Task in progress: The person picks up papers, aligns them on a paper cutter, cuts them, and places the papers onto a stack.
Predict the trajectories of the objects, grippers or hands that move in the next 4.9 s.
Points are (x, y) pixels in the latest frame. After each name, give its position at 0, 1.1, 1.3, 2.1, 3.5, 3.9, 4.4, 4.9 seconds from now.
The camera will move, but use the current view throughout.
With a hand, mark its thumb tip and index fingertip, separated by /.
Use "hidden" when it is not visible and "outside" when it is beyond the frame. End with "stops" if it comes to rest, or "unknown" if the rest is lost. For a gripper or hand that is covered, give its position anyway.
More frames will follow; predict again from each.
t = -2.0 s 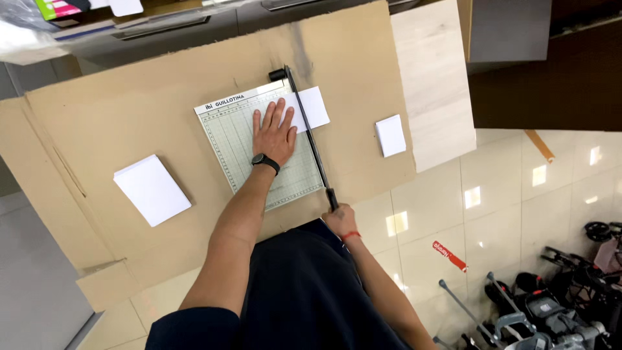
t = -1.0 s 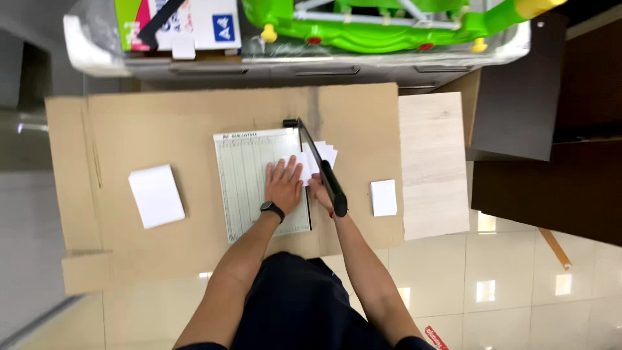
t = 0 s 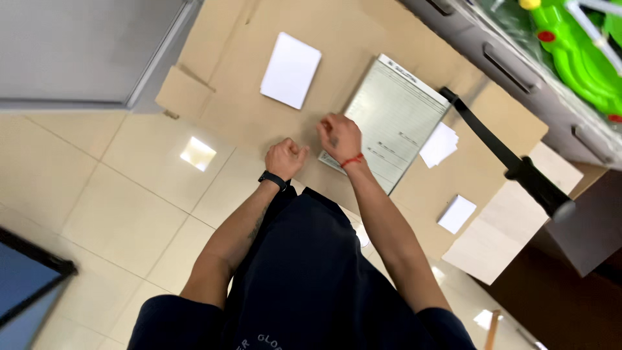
white paper sheets: hidden (284, 62) (284, 61) (283, 61) (351, 142) (410, 153) (434, 140) (433, 141)
left hand: (306, 146)/(297, 152) (266, 122)/(266, 121) (265, 124)/(266, 123) (265, 108)/(264, 99) (329, 125)/(329, 128) (368, 126)/(367, 117) (427, 147)/(435, 134) (425, 148)/(430, 134)
right hand: (319, 124)/(322, 123) (283, 102)/(283, 69) (283, 99)/(283, 68) (283, 101)/(283, 67) (373, 156)/(373, 156) (422, 175)/(422, 174) (444, 164)/(442, 165) (441, 162)/(444, 161)

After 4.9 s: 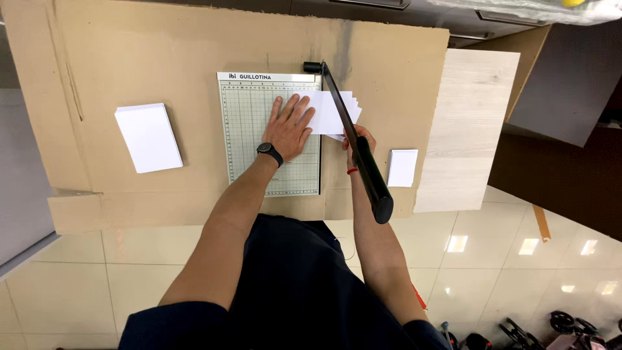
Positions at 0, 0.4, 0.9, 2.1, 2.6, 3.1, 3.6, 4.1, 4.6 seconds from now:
black paper cutter blade arm: (354, 140) (354, 140) (354, 140) (329, 149) (354, 139) (341, 139) stops
white paper sheets: (354, 109) (354, 109) (354, 109) (354, 109) (354, 109) (329, 106) (321, 110) (348, 146) (349, 211)
left hand: (313, 128)/(314, 109) (315, 127)/(316, 108) (316, 127)/(318, 108) (323, 128)/(325, 108) (318, 124)/(322, 103) (322, 129)/(326, 107) (327, 138)/(334, 109) (345, 170)/(362, 160) (342, 223)/(363, 221)
right hand: (345, 127)/(347, 125) (345, 125)/(347, 125) (427, 132)/(403, 117) (316, 227)/(322, 229) (332, 197)/(332, 171) (330, 121)/(329, 124) (347, 182)/(347, 179) (351, 223)/(348, 225) (355, 216)/(351, 214)

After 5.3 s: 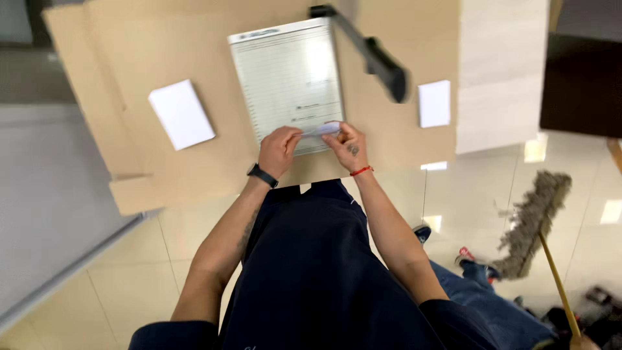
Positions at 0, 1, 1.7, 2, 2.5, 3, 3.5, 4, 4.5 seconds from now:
white paper sheets: (319, 130) (283, 125) (298, 127) (372, 128) (452, 107) hidden hidden hidden hidden
small stack of cut white paper: (434, 103) (434, 103) (434, 103) (434, 103) (434, 103) (436, 122) (428, 174) (312, 122) (295, 119)
left hand: (301, 135)/(303, 133) (280, 127)/(283, 117) (288, 127)/(292, 121) (354, 123)/(351, 116) (426, 97)/(430, 90) (425, 116)/(433, 100) (415, 172)/(419, 148) (301, 127)/(300, 119) (288, 122)/(287, 115)
right hand: (319, 136)/(324, 129) (293, 127)/(293, 117) (312, 130)/(312, 131) (374, 136)/(376, 139) (443, 122)/(436, 129) (453, 154)/(442, 165) (429, 176)/(434, 174) (326, 124)/(323, 116) (297, 117)/(297, 109)

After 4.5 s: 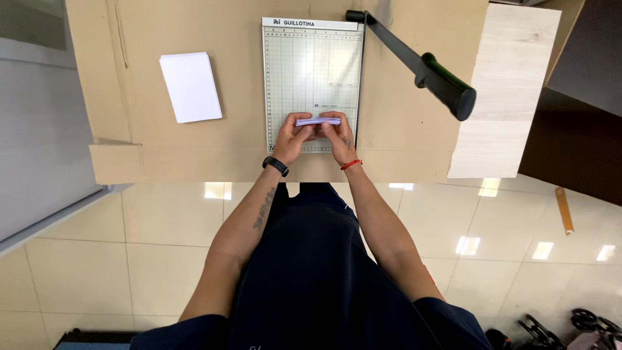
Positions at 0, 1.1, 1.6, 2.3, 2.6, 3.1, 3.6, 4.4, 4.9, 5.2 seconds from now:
small stack of cut white paper: (318, 122) (324, 122) (421, 140) (439, 128) stops
left hand: (309, 123)/(309, 116) (314, 127)/(319, 117) (391, 146)/(382, 126) (380, 153)/(376, 146) (358, 158)/(357, 150) (242, 148)/(240, 154) (194, 150)/(195, 148) (180, 138)/(177, 134) (182, 134)/(173, 123) (185, 125)/(171, 112)
right hand: (322, 121)/(322, 112) (337, 126)/(335, 120) (421, 151)/(421, 154) (442, 151)/(438, 155) (396, 153)/(394, 155) (230, 129)/(235, 130) (212, 119)/(206, 106) (194, 118)/(185, 95) (192, 111)/(187, 88) (192, 100)/(195, 93)

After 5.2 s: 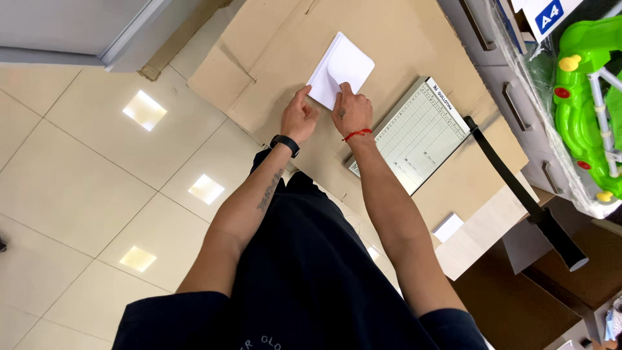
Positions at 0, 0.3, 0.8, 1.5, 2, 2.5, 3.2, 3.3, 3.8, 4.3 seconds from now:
white paper sheets: (345, 68) (345, 70) (343, 69) (341, 67) (338, 72) (337, 76) (413, 173) (413, 177) (403, 176) (420, 180)
left hand: (317, 109)/(310, 87) (315, 104)/(311, 88) (318, 98)/(318, 89) (319, 95)/(324, 87) (309, 97)/(306, 79) (313, 94)/(314, 90) (400, 160)/(407, 162) (402, 165)/(410, 165) (396, 157)/(387, 164) (408, 188)/(405, 182)
right hand: (339, 96)/(342, 90) (337, 98)/(343, 84) (322, 104)/(341, 81) (318, 102)/(337, 83) (322, 99)/(337, 84) (334, 106)/(341, 93) (419, 182)/(424, 178) (421, 188)/(426, 183) (418, 185)/(413, 186) (420, 195)/(417, 193)

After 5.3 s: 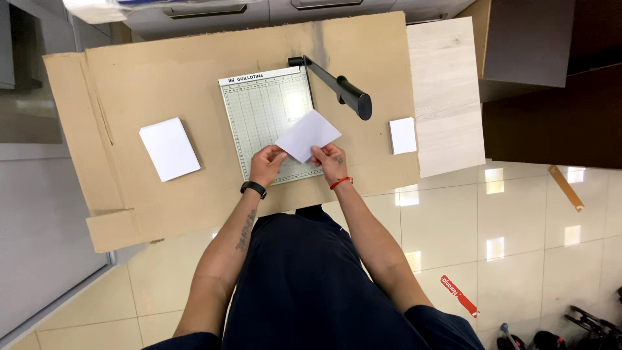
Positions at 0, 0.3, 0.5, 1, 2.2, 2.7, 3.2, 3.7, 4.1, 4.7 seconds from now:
black paper cutter blade arm: (337, 87) (337, 87) (337, 87) (337, 87) (337, 87) (337, 87) (327, 119) (326, 122) (327, 118) (321, 134)
white paper sheets: (308, 135) (307, 140) (306, 139) (316, 105) (314, 96) (313, 93) (319, 93) (318, 92) (319, 92) (318, 97)
left hand: (287, 152)/(286, 148) (285, 148)/(287, 153) (282, 144)/(285, 144) (280, 104)/(277, 97) (306, 107)/(304, 93) stops
right hand: (311, 146)/(311, 146) (316, 149)/(317, 150) (325, 144)/(325, 146) (332, 115)/(333, 117) (331, 109)/(333, 114) (386, 79)/(371, 75) (341, 183)/(347, 149) (341, 177)/(339, 176) (337, 175)/(336, 177) (325, 198)/(327, 204)

